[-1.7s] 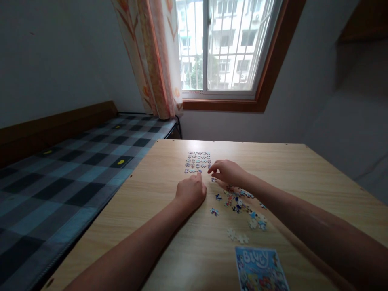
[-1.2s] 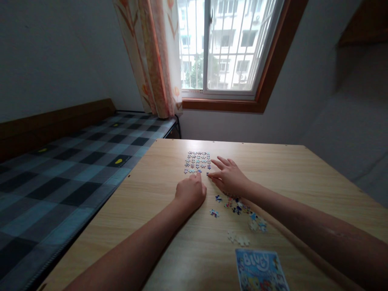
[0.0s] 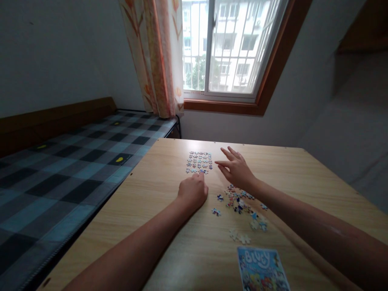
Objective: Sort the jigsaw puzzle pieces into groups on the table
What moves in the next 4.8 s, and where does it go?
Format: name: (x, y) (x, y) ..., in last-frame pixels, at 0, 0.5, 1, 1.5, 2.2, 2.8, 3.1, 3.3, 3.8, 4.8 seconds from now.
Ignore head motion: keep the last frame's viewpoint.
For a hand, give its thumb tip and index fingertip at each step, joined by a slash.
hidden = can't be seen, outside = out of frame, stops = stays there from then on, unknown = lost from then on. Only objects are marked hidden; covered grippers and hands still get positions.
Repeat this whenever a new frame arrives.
blue and purple puzzle piece: hidden (254, 214) (254, 214) (255, 215) (256, 199) (221, 179) (217, 179) (216, 179) (212, 173) (213, 172)
left hand: (203, 184)/(202, 179) (216, 194)/(206, 201) (218, 201)/(204, 201) (219, 199)/(205, 202) (219, 202)/(207, 205) (219, 202)/(208, 206) (219, 202)/(208, 206) (219, 202)/(208, 205) stops
right hand: (220, 167)/(215, 165) (271, 183)/(263, 179) (272, 219)/(266, 219) (258, 224)/(257, 227) (262, 204)/(255, 202) (223, 178)/(219, 180) (219, 174)/(216, 174) (220, 179)/(217, 180) (215, 174)/(213, 175) (262, 206)/(255, 204)

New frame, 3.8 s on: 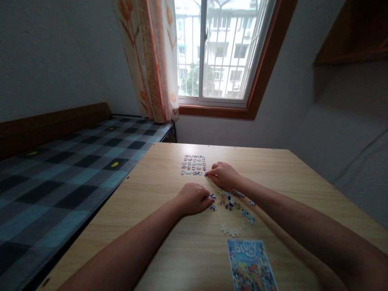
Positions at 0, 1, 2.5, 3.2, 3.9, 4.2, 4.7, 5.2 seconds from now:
dark-patterned puzzle piece: hidden hidden (249, 220) (241, 221) (247, 215) (243, 209) (174, 155) (177, 154)
left hand: (212, 201)/(202, 205) (212, 200)/(200, 203) (213, 201)/(199, 202) (239, 222)/(238, 220) (243, 219)/(246, 219) (239, 208)/(241, 209) (175, 154)/(172, 156) (174, 155)/(175, 151)
right hand: (209, 176)/(206, 176) (249, 202)/(243, 201) (247, 228)/(248, 226) (250, 223)/(249, 227) (253, 216)/(251, 217) (251, 219)/(248, 218) (258, 206)/(258, 213) (258, 206)/(257, 212)

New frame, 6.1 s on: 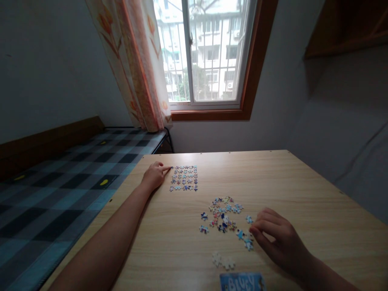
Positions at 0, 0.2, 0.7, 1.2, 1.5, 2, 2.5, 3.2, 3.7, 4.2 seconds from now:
orange-brown puzzle piece: hidden hidden hidden hidden (228, 199) (230, 197) (231, 193) (235, 161) (238, 162) (238, 162)
left hand: (164, 170)/(170, 168) (166, 169)/(170, 168) (157, 167)/(157, 163) (158, 176)/(153, 172) (161, 182)/(155, 177) stops
right hand: (253, 228)/(256, 239) (256, 224)/(258, 234) (257, 198)/(250, 195) (246, 203)/(241, 195) (243, 200)/(236, 192) (234, 187)/(229, 192) (235, 190)/(229, 193) (236, 164)/(233, 161) (240, 169)/(239, 161) (240, 170)/(238, 162)

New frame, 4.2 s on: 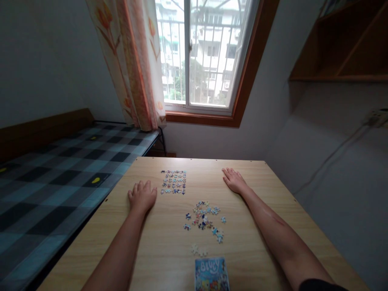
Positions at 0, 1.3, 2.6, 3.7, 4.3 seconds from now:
pale blue puzzle piece: hidden (208, 206) (227, 171) stops
right hand: (224, 177)/(223, 170) (214, 208)/(207, 205) (228, 173)/(226, 171) stops

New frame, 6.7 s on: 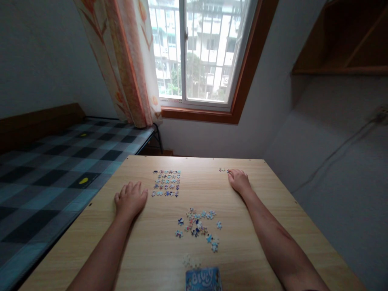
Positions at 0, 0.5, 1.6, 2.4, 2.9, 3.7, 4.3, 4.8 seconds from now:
pale multicolored puzzle piece: hidden hidden hidden (200, 198) (200, 197) (231, 170) stops
right hand: (230, 174)/(229, 172) (230, 174)/(228, 170) (228, 176)/(228, 169) (203, 198)/(202, 201) (206, 199)/(205, 203) (234, 173)/(232, 171) (233, 174)/(229, 170) (190, 217)/(189, 218)

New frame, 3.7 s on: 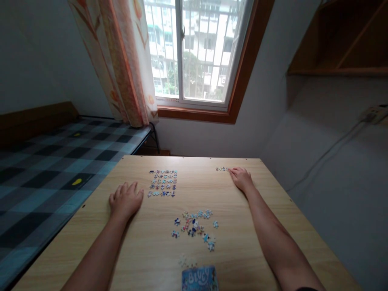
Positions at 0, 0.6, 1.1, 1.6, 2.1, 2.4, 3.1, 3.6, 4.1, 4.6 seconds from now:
cream patterned puzzle piece: (186, 215) (186, 215) (186, 215) (202, 193) (213, 188) (232, 175) (230, 171) (231, 170) (229, 172) hidden
navy and white puzzle piece: (177, 221) (177, 221) (177, 221) (177, 221) (177, 221) (177, 221) (177, 221) (177, 221) (178, 223) (219, 177)
right hand: (231, 173)/(229, 171) (230, 173)/(226, 169) (186, 217)/(186, 218) (209, 192)/(203, 190) (215, 188)/(213, 190) (233, 176)/(231, 176) (230, 174)/(229, 171) (232, 173)/(229, 168) (182, 226)/(179, 223) (218, 178)/(217, 178)

